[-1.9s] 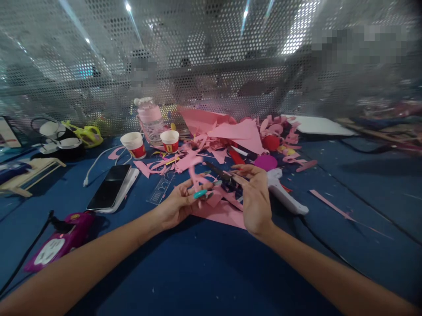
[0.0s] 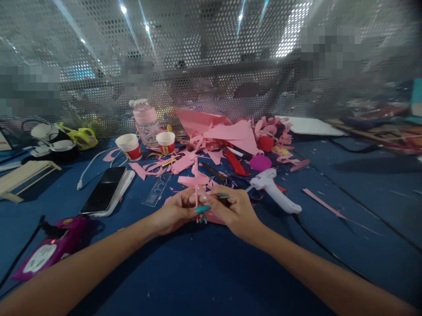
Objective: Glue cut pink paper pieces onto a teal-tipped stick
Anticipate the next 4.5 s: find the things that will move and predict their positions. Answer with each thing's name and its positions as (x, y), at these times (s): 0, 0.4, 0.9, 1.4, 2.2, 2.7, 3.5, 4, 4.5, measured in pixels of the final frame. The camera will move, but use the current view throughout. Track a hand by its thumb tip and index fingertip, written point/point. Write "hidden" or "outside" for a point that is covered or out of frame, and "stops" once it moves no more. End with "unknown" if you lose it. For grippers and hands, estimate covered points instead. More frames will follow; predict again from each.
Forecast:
thin pink paper-wrapped stick: (196, 195) (194, 192) (199, 195) (202, 191) (198, 178) (206, 194) (203, 199) (203, 196) (204, 191)
long pink paper strip: (189, 181) (189, 183) (208, 183) (210, 181) (223, 172) (251, 198) (172, 227) (183, 224) (237, 174)
left hand: (205, 211)/(206, 199) (205, 203)/(205, 182) (206, 207)/(201, 176) (203, 198)/(189, 169) (197, 192)/(185, 175) (193, 190)/(194, 183) (189, 183)/(186, 181) (188, 184)/(184, 181) (194, 188)/(197, 181)
right hand: (205, 196)/(214, 210) (204, 194)/(209, 189) (220, 186)/(218, 177) (227, 180)/(225, 173) (205, 187)/(209, 184) (205, 185)/(201, 186) (197, 198)/(196, 198) (202, 197)/(198, 196) (205, 196)/(218, 196)

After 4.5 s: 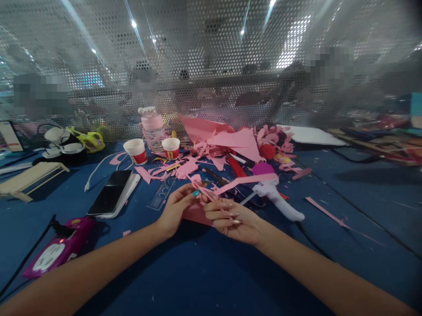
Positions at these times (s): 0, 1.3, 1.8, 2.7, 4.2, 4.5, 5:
thin pink paper-wrapped stick: (208, 197) (210, 196) (210, 197) (207, 187) (199, 211) (199, 212) (201, 206)
long pink paper strip: (241, 181) (232, 193) (232, 194) (187, 187) (213, 189) stops
left hand: (198, 193)/(201, 186) (195, 190)/(203, 188) (195, 189)/(202, 190) (179, 194)/(171, 177) (191, 197)/(189, 208) (191, 197)/(189, 207) (190, 193)/(191, 201)
right hand: (209, 201)/(222, 201) (210, 202)/(219, 202) (210, 194)/(214, 197) (209, 190)/(203, 196) (192, 222)/(196, 219) (193, 219)/(197, 219) (197, 211)/(197, 214)

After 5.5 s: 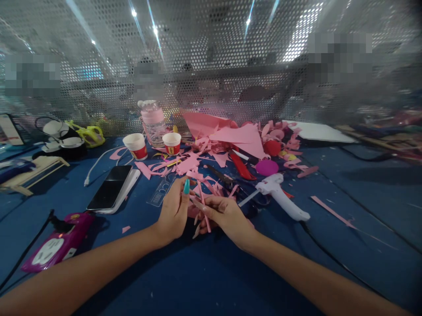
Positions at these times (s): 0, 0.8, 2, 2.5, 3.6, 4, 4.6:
long pink paper strip: (212, 187) (185, 184) (183, 182) (184, 183) stops
left hand: (188, 189)/(195, 185) (198, 193)/(193, 202) (189, 183)/(189, 195) (199, 193)/(194, 201) (191, 190)/(193, 197) (192, 192)/(196, 194) (191, 192)/(194, 197)
right hand: (197, 207)/(199, 212) (194, 215)/(200, 214) (198, 209)/(202, 214) (195, 214)/(203, 212) (195, 213)/(204, 215) (196, 213)/(205, 216) (198, 210)/(205, 215)

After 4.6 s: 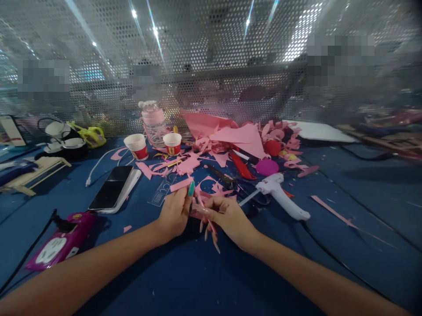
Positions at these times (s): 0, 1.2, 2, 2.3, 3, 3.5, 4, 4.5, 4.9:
thin pink paper-wrapped stick: (202, 205) (202, 205) (202, 206) (201, 205) (202, 206) (201, 206) (205, 192) stops
left hand: (192, 192)/(194, 196) (190, 194)/(193, 194) (191, 193)/(193, 199) (190, 193)/(192, 201) (191, 196)/(192, 202) (193, 196)/(194, 202) (194, 191)/(201, 186) stops
right hand: (199, 210)/(206, 215) (200, 207)/(208, 210) (198, 212)/(207, 214) (198, 212)/(207, 216) (198, 211)/(207, 216) (197, 210)/(206, 215) (203, 203)/(212, 205) stops

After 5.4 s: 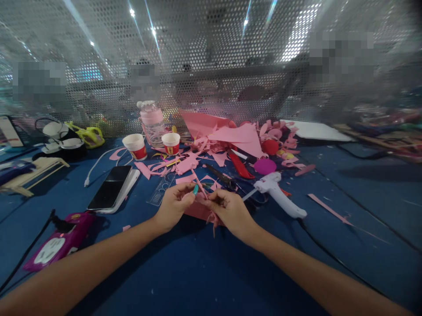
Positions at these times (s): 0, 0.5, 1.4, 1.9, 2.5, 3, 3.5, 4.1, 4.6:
thin pink paper-wrapped stick: (203, 190) (206, 187) (209, 184) (201, 192) (195, 192) (198, 195) (201, 197) (198, 195) (200, 204)
long pink paper strip: (185, 180) (191, 177) (196, 173) (195, 183) (214, 188) (256, 218) (235, 195) (266, 199) (247, 193)
left hand: (198, 192)/(201, 188) (180, 183)/(182, 177) (189, 195)/(188, 169) (203, 198)/(208, 178) (193, 182)/(197, 172) (195, 182)/(201, 174) (203, 195)/(204, 179) (204, 192)/(201, 180) (203, 189)/(200, 174)
right hand: (199, 202)/(209, 206) (203, 195)/(209, 202) (203, 198)/(214, 202) (195, 206)/(204, 208) (199, 199)/(198, 200) (209, 188)/(207, 192) (206, 197)/(215, 200) (220, 185)/(221, 200) (221, 183)/(221, 196)

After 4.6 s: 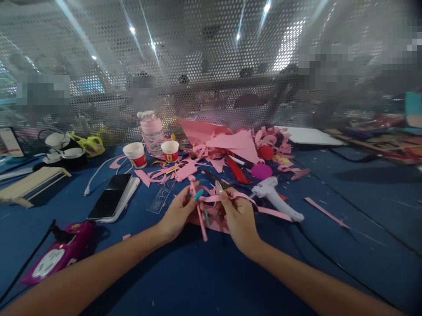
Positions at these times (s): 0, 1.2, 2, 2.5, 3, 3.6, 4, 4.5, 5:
thin pink paper-wrapped stick: (199, 211) (197, 208) (199, 214) (204, 210) (200, 202) (201, 204) (209, 195) (210, 201) (204, 196)
long pink paper strip: (244, 198) (255, 217) (249, 204) (252, 207) (251, 207) (248, 207) (254, 208) (253, 238) (209, 259)
left hand: (201, 196)/(198, 181) (203, 198)/(205, 187) (207, 205)/(207, 193) (211, 213)/(205, 195) (206, 206)/(200, 191) (209, 210)/(203, 196) (205, 217)/(184, 184) (198, 209)/(205, 193) (216, 203)/(207, 213)
right hand: (219, 189)/(219, 202) (214, 190)/(215, 197) (208, 196)/(204, 193) (212, 191)/(209, 187) (214, 189)/(211, 187) (203, 201)/(203, 189) (211, 195)/(212, 187) (207, 202)/(205, 187) (211, 205)/(195, 193)

